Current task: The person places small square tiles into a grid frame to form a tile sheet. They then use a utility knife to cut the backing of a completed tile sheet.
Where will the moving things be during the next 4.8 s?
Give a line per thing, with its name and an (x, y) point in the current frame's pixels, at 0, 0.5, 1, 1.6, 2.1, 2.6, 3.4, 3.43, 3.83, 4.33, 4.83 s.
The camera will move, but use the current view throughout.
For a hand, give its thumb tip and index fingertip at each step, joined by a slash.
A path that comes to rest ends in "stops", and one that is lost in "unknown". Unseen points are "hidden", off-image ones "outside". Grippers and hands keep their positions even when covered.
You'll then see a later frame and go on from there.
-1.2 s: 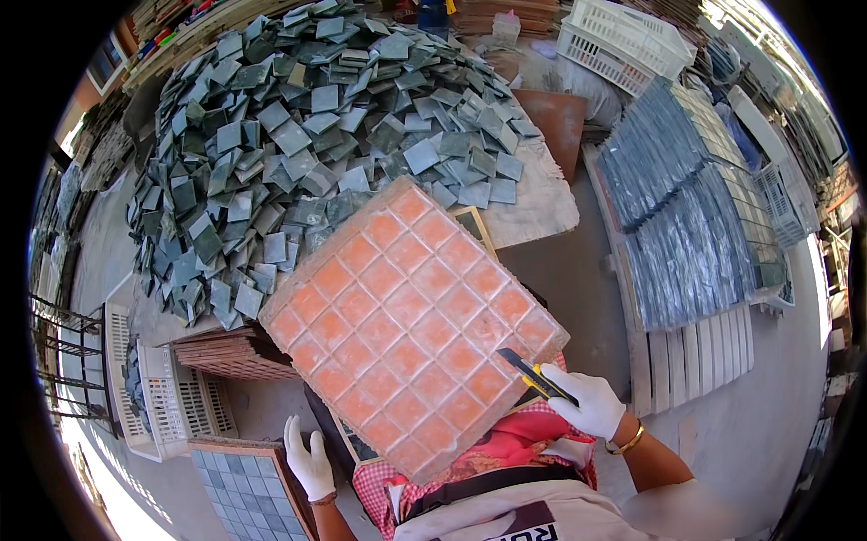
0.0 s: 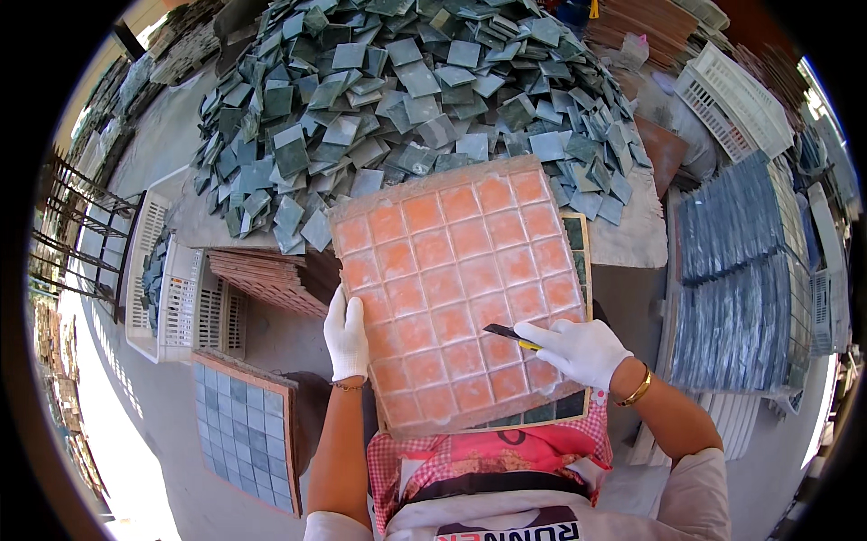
yellow and black utility knife: (522, 339) (532, 333) (544, 352) (543, 361) (559, 349) (563, 371) (540, 363) (540, 363) (543, 365) (540, 357) (548, 358)
left hand: (353, 300)/(345, 281) (354, 299)/(359, 301) (350, 301)/(355, 304) (348, 299)/(354, 301) (484, 352)/(485, 335) (515, 381)/(511, 372) (348, 364)/(326, 336) (357, 355)/(332, 326) (358, 317)/(339, 294) stops
right hand: (543, 354)/(521, 326) (562, 342)/(532, 326) (577, 359)/(542, 344) (569, 373)/(541, 354) (578, 367)/(560, 333) (582, 395)/(564, 358) (563, 378)/(537, 357) (564, 377)/(538, 356) (569, 376)/(541, 358) (580, 357)/(541, 354) (588, 368)/(549, 355)

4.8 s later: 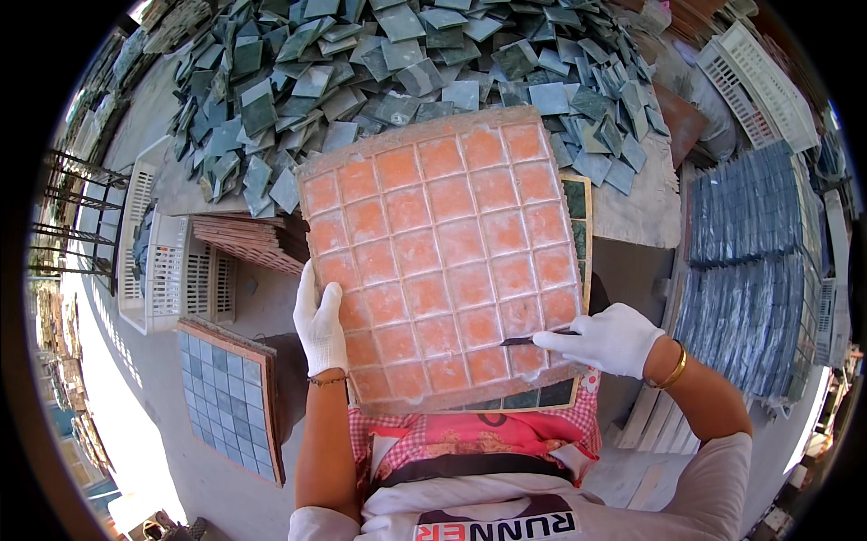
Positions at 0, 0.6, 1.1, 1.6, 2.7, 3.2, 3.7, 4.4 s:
orange square grid frame: (440, 260) (441, 260) (442, 260) (443, 262) (457, 271) (461, 273) stops
yellow and black utility knife: (538, 339) (541, 359) (538, 364) (535, 360) (497, 364) (499, 385) (501, 371) (502, 373)
left hand: (332, 285)/(314, 259) (331, 283)/(313, 259) (330, 283)/(312, 260) (332, 283)/(315, 259) (343, 283)/(331, 258) stops
right hand: (582, 354)/(538, 336) (573, 367)/(541, 350) (569, 376)/(539, 356) (564, 376)/(533, 354) (525, 380)/(496, 358) (523, 398)/(494, 373) (521, 386)/(496, 361) (525, 395)/(500, 369)

